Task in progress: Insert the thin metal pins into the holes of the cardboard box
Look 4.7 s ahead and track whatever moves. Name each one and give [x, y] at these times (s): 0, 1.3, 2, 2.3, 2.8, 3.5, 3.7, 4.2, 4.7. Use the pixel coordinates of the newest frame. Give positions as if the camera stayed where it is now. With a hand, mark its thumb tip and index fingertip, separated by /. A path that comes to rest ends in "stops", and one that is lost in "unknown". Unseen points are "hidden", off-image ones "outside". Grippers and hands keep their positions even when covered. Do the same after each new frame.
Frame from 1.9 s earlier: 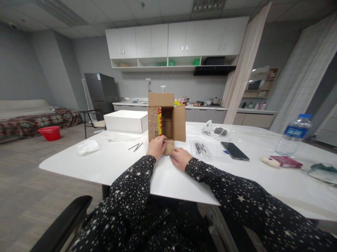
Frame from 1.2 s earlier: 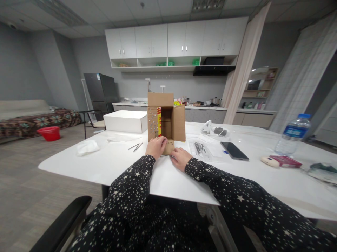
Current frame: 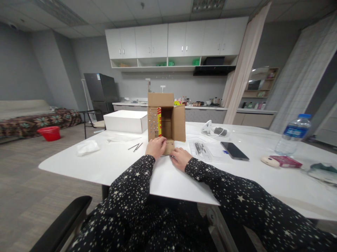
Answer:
left hand: [165, 142]/[166, 141] [164, 143]/[165, 143] [164, 144]/[165, 145] [167, 148]/[168, 148] [169, 153]/[169, 154] [169, 154]/[168, 156] [169, 154]/[168, 156] [169, 154]/[167, 154] [168, 146]/[167, 147]

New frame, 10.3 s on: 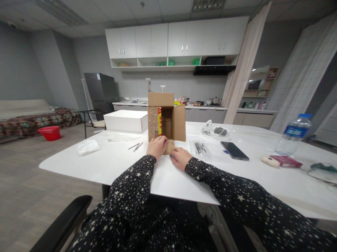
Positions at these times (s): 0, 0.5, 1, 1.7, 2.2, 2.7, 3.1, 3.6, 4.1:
left hand: [166, 142]/[167, 142] [166, 144]/[167, 145] [166, 147]/[168, 147] [168, 151]/[169, 151] [168, 151]/[169, 151] [162, 144]/[163, 142] [161, 145]/[161, 141] [161, 144]/[162, 141] [157, 144]/[159, 140]

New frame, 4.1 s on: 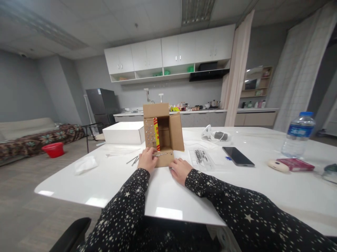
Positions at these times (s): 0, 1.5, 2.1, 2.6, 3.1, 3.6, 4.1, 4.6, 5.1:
thin metal pin: [153, 154] [155, 154] [155, 155] [154, 155] [154, 154] [154, 151] [156, 151] [162, 157] [164, 163]
left hand: [154, 157]/[157, 153] [154, 156]/[153, 155] [154, 157]/[153, 156] [154, 157]/[153, 156] [155, 157]/[153, 155] [154, 154]/[152, 153] [156, 153]/[155, 152] [162, 160]/[161, 158] [164, 165]/[165, 164]

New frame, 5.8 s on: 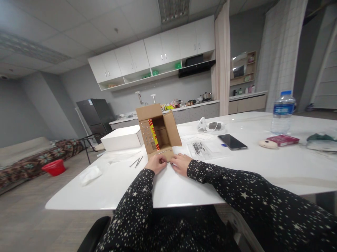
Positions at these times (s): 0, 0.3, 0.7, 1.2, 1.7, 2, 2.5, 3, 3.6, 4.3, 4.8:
thin metal pin: hidden hidden hidden hidden hidden hidden hidden [156, 155] [156, 155] [157, 150] [164, 155]
left hand: [165, 163]/[167, 163] [166, 163]/[167, 164] [166, 163]/[166, 164] [166, 163]/[166, 164] [166, 163]/[166, 163] [165, 161]/[165, 162] [159, 157]/[159, 155] [156, 157]/[155, 154] [156, 156]/[155, 155] [157, 151]/[155, 152] [165, 157]/[163, 157]

